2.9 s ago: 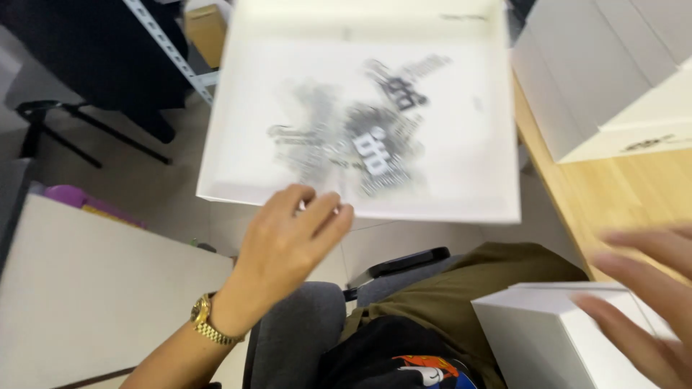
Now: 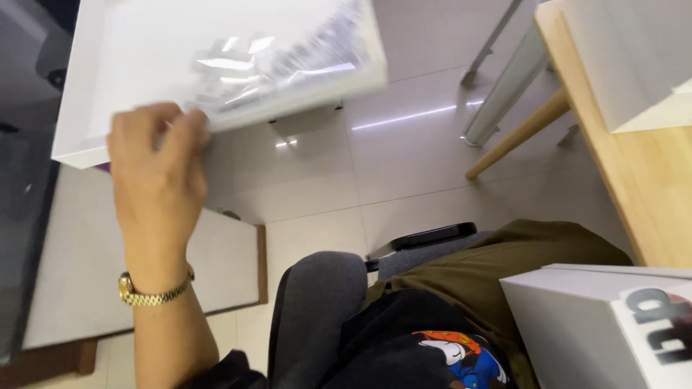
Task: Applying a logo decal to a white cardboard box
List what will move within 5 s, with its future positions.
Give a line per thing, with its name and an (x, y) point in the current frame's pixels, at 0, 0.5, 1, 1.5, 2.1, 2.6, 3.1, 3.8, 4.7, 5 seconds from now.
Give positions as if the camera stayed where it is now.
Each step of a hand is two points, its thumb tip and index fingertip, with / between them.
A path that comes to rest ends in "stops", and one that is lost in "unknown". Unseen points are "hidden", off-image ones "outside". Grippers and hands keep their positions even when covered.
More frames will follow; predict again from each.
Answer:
shallow white box lid holding decals: (222, 63) outside hidden hidden hidden hidden hidden hidden hidden hidden
dti logo decal on white backing: hidden hidden (690, 339) outside outside outside outside outside outside outside
left hand: (173, 136)/(197, 121) outside (187, 135)/(167, 182) outside outside outside outside outside outside outside

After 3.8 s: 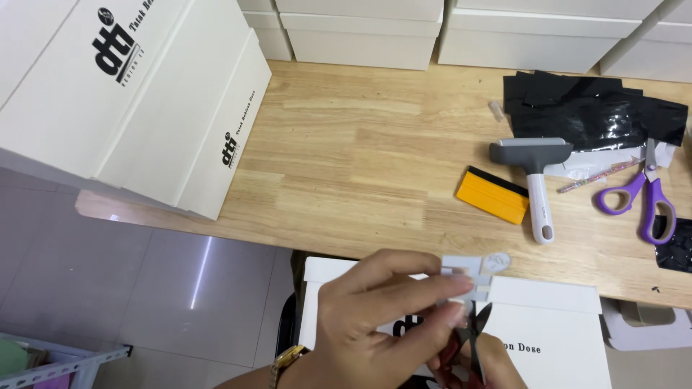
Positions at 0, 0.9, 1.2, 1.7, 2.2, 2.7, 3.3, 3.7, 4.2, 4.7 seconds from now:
dti logo decal on white backing: (471, 279) (477, 298) (478, 298) (468, 292) (478, 304) (481, 308) (455, 284) (463, 306) (465, 308) (464, 277)
dark red-handled scissors: (468, 346) (481, 356) (481, 353) (474, 346) (488, 349) (493, 339) (513, 356) (501, 361) (497, 358) (526, 355)
left hand: (461, 304)/(461, 277) (461, 309)/(456, 289) (460, 308)/(458, 288) (458, 303)/(452, 280) (467, 316)/(461, 286) (470, 317)/(463, 292) (433, 297)/(426, 278) (438, 322)/(453, 286) (438, 322)/(457, 288) (440, 291)/(457, 241)
right hand: (449, 346)/(432, 353) (471, 345)/(449, 315) (471, 367)/(448, 331) (455, 379)/(460, 374) (474, 358)/(454, 337) (481, 354)/(453, 333) (480, 344)/(503, 372) outside/(515, 380) outside/(491, 385) outside/(502, 350)

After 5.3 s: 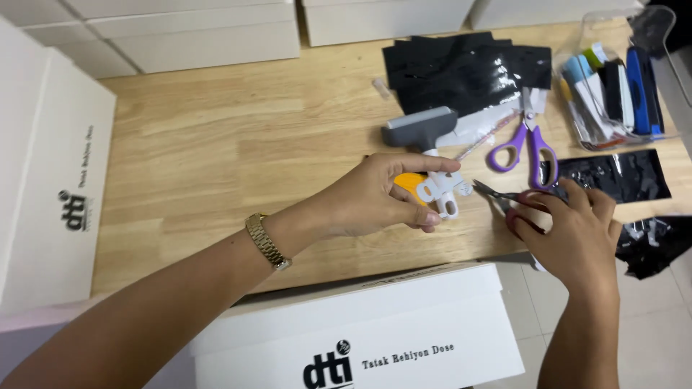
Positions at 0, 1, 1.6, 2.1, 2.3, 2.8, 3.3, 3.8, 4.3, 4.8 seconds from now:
dti logo decal on white backing: (443, 191) (481, 190) stops
dark red-handled scissors: (521, 204) (508, 211) stops
thin black decal strip: hidden (445, 317) outside outside outside outside outside outside outside outside
left hand: (433, 221)/(458, 167) (428, 326)/(422, 301) outside outside outside outside outside outside outside outside
right hand: (513, 217)/(523, 201) (488, 298)/(495, 258) outside outside outside outside outside outside outside outside

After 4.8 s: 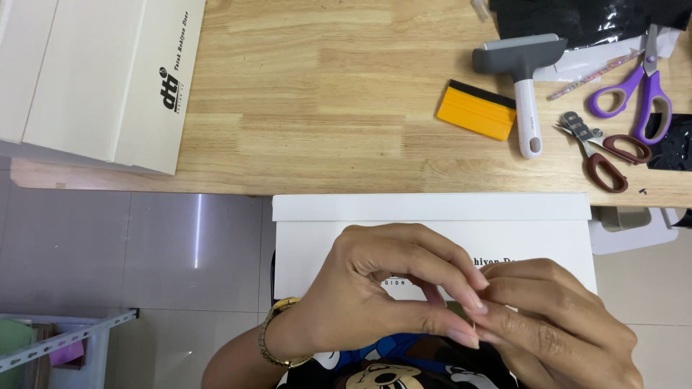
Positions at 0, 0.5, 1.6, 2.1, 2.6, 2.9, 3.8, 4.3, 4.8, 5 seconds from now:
thin black decal strip: (475, 325) (471, 332) (468, 305) (461, 290) (460, 286) (471, 279) (476, 259) (461, 254) (466, 234) (455, 258)
left hand: (474, 337)/(473, 305) (468, 344)/(468, 311) (460, 305)/(468, 293) (456, 288)/(461, 284) (455, 279)/(457, 279) (460, 268)/(474, 272) (453, 263)/(456, 262) (436, 257)/(442, 254) (444, 238)/(447, 241) (442, 242)/(448, 245)
right hand: (475, 331)/(468, 304) (467, 339)/(463, 315) (461, 296)/(473, 280) (456, 278)/(468, 272) (462, 288)/(468, 264) (471, 276)/(466, 254) (539, 239)/(533, 240) (681, 170)/(678, 166) (475, 282)/(485, 276) (463, 263)/(467, 256)

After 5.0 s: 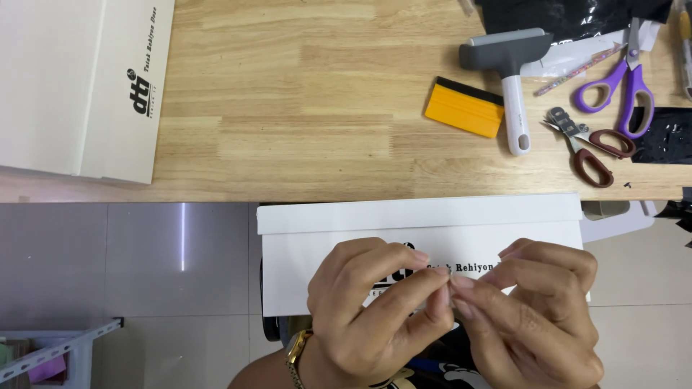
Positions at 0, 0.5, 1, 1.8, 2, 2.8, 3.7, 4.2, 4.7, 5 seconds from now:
white cardboard box with black lettering: (422, 253) (422, 253) (422, 253) (422, 253) (422, 253) (422, 253) (384, 234) (378, 239) (397, 256) (406, 260)
thin black decal strip: (451, 281) (467, 284) (464, 282) (511, 310) (500, 313) (449, 285) (416, 292) (429, 311) (443, 331) (435, 319)
left hand: (437, 267)/(443, 270) (448, 263)/(451, 273) (449, 271)/(450, 279) (481, 321)/(483, 279) (477, 316)/(480, 294) (425, 277)/(422, 275) (371, 257)/(362, 224) (364, 249)/(361, 234) (388, 275)/(384, 261) (385, 278)/(393, 265)
right hand: (459, 283)/(463, 277) (460, 286)/(471, 279) (471, 289)/(473, 283) (568, 314)/(534, 316) (562, 314)/(527, 316) (468, 283)/(476, 275) (429, 289)/(435, 281) unknown

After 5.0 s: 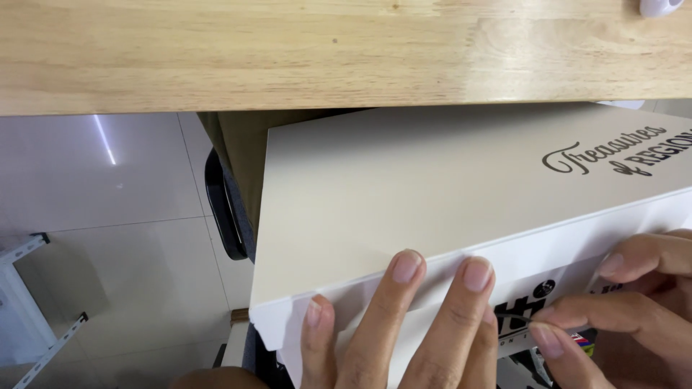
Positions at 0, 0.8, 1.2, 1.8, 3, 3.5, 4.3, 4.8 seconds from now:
white cardboard box with black lettering: (481, 232) (486, 237) (489, 246) (499, 240) (516, 239) (524, 241) (517, 239) (528, 238)
thin black decal strip: (516, 317) (530, 353) (509, 333) (508, 324) (506, 320) (508, 319) (515, 311) (526, 307)
left hand: (472, 295)/(493, 275) (464, 315)/(484, 287) (470, 325)/(484, 305) (478, 320)/(484, 297) (502, 342)/(519, 329) (505, 342)/(524, 333) (510, 312)/(508, 305) (504, 313)/(505, 304)
right hand: (535, 313)/(546, 314) (551, 364)/(559, 349) (537, 350)/(534, 335) (535, 337)/(533, 324) (533, 323)/(527, 329) (527, 319)/(526, 331) (532, 319)/(528, 334) (556, 304)/(551, 323)

